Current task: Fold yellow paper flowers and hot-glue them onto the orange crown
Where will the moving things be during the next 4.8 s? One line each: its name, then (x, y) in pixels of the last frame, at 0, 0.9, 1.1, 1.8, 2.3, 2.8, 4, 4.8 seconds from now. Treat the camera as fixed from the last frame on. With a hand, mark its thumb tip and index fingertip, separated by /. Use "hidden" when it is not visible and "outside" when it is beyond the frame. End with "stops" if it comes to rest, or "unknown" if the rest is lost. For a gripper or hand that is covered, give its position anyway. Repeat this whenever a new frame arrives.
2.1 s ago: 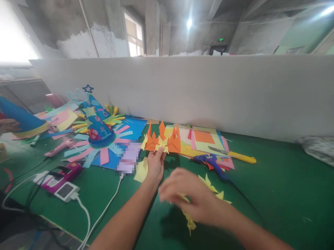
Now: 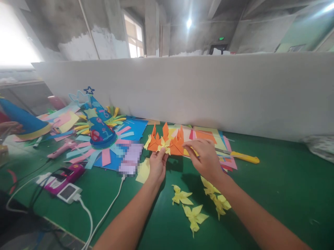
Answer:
orange paper crown: (166, 141) (172, 142) (173, 141) (175, 140) (174, 140) (171, 140) (168, 139) (168, 140)
blue hot glue gun: (222, 168) (222, 168) (222, 168) (222, 168) (222, 168) (213, 161) (200, 154) (195, 155)
left hand: (165, 147)/(162, 149) (166, 148)/(164, 148) (165, 147)/(164, 149) (160, 146)/(166, 147) (176, 155)/(174, 147) (172, 151)/(169, 149) (172, 151)/(167, 146) (173, 151)/(168, 145)
right hand: (187, 147)/(183, 147) (184, 158)/(191, 135) (186, 155)/(190, 135) (187, 151)/(189, 134) (181, 151)/(182, 136) (216, 165)/(220, 159) (196, 163)/(193, 166) (192, 163)/(197, 174)

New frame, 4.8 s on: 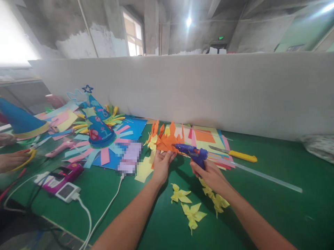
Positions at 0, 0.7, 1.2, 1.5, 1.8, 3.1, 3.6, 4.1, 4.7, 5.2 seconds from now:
blue hot glue gun: (194, 153) (196, 156) (201, 156) (203, 155) (198, 155) (207, 157) (210, 154) (222, 157) (221, 163) (221, 163)
yellow paper flower: (207, 187) (207, 187) (207, 187) (207, 187) (207, 187) (207, 187) (207, 187) (207, 187) (210, 186) (201, 166)
right hand: (190, 161)/(195, 173) (192, 164)/(198, 176) (196, 165)/(204, 178) (198, 163)/(206, 177) (192, 164)/(198, 175) (200, 165)/(200, 165) (202, 162)/(206, 169) (220, 162)/(223, 166) (213, 186)/(208, 187) (206, 171)/(203, 174)

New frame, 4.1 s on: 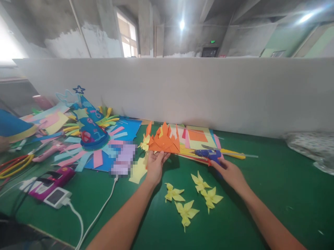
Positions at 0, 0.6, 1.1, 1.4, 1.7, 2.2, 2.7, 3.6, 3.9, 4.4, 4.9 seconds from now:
orange paper crown: (164, 140) (164, 139) (165, 139) (162, 139) (158, 140) (158, 140) (158, 140) (157, 140) (157, 140) (159, 139) (162, 139)
yellow paper flower: (200, 183) (199, 183) (190, 165) (172, 147) (165, 146) (164, 146) (164, 146) (161, 146) (160, 146) (159, 146) (162, 147)
left hand: (165, 150)/(160, 146) (165, 151)/(160, 148) (166, 151)/(161, 149) (168, 152)/(162, 149) (167, 152)/(161, 154) (167, 151)/(162, 151) (167, 152)/(161, 153) (165, 151)/(160, 150) (164, 150)/(157, 152) (161, 149)/(156, 149) (162, 149)/(158, 149)
right hand: (211, 160)/(214, 163) (205, 183)/(200, 185) (197, 169)/(195, 172) (178, 152)/(175, 152) (171, 151)/(168, 150) (170, 151)/(167, 151) (169, 150)/(166, 150) (168, 151)/(163, 149) (168, 155)/(161, 152) (204, 174)/(198, 172) (199, 180)/(195, 180)

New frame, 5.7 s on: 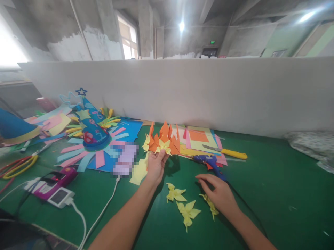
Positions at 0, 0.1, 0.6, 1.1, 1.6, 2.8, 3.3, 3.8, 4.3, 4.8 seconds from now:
blue hot glue gun: (210, 161) (210, 161) (210, 161) (210, 161) (210, 161) (210, 162) (205, 150) (191, 154) (188, 155) (187, 154)
yellow paper flower: (164, 147) (164, 147) (164, 147) (164, 147) (158, 149) (147, 146) (146, 145) (150, 143) (148, 143) (147, 143)
left hand: (164, 149)/(160, 147) (164, 149)/(160, 147) (164, 149)/(160, 147) (164, 149)/(161, 151) (158, 146)/(158, 148) (163, 149)/(162, 147) (161, 149)/(161, 151) stops
right hand: (201, 180)/(197, 179) (201, 180)/(197, 179) (201, 179)/(197, 179) (202, 177)/(197, 177) (154, 196)/(144, 195) (216, 172)/(215, 170) (202, 165)/(201, 167) (189, 163)/(187, 165) (185, 163)/(187, 167) (186, 161)/(187, 167)

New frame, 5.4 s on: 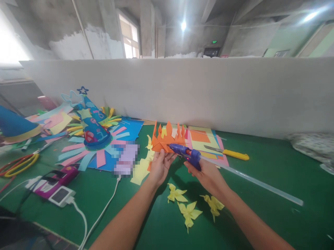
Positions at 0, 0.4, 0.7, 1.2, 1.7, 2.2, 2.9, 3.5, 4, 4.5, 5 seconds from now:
blue hot glue gun: (187, 154) (192, 157) (195, 154) (192, 155) (192, 154) (207, 153) (195, 151) (196, 152) (195, 157) (206, 152) (212, 159)
right hand: (185, 162)/(185, 164) (189, 164)/(190, 168) (191, 161)/(194, 170) (188, 162)/(189, 167) (189, 163)/(189, 165) (203, 160)/(207, 162) (192, 160)/(197, 170) (193, 159)/(197, 168) (192, 163)/(191, 161) (200, 158)/(203, 162) (211, 163)/(213, 164)

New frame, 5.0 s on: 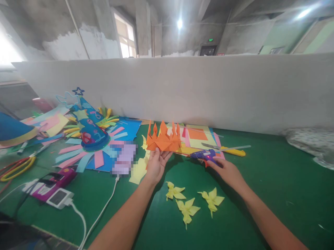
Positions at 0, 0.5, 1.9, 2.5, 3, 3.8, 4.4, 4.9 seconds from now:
blue hot glue gun: (208, 156) (203, 166) (203, 166) (203, 166) (203, 166) (203, 166) hidden hidden
yellow paper flower: (175, 192) (175, 192) (164, 145) (164, 145) (163, 145) (163, 145) (161, 146) (160, 147)
left hand: (158, 146)/(159, 141) (159, 146)/(158, 141) (162, 148)/(161, 146) (162, 147)/(161, 145) (162, 147)/(161, 147) (165, 152)/(163, 145) stops
right hand: (208, 160)/(210, 161) (178, 188)/(178, 190) (171, 148)/(168, 148) (170, 148)/(167, 147) (169, 148)/(166, 147) (169, 148)/(166, 149) stops

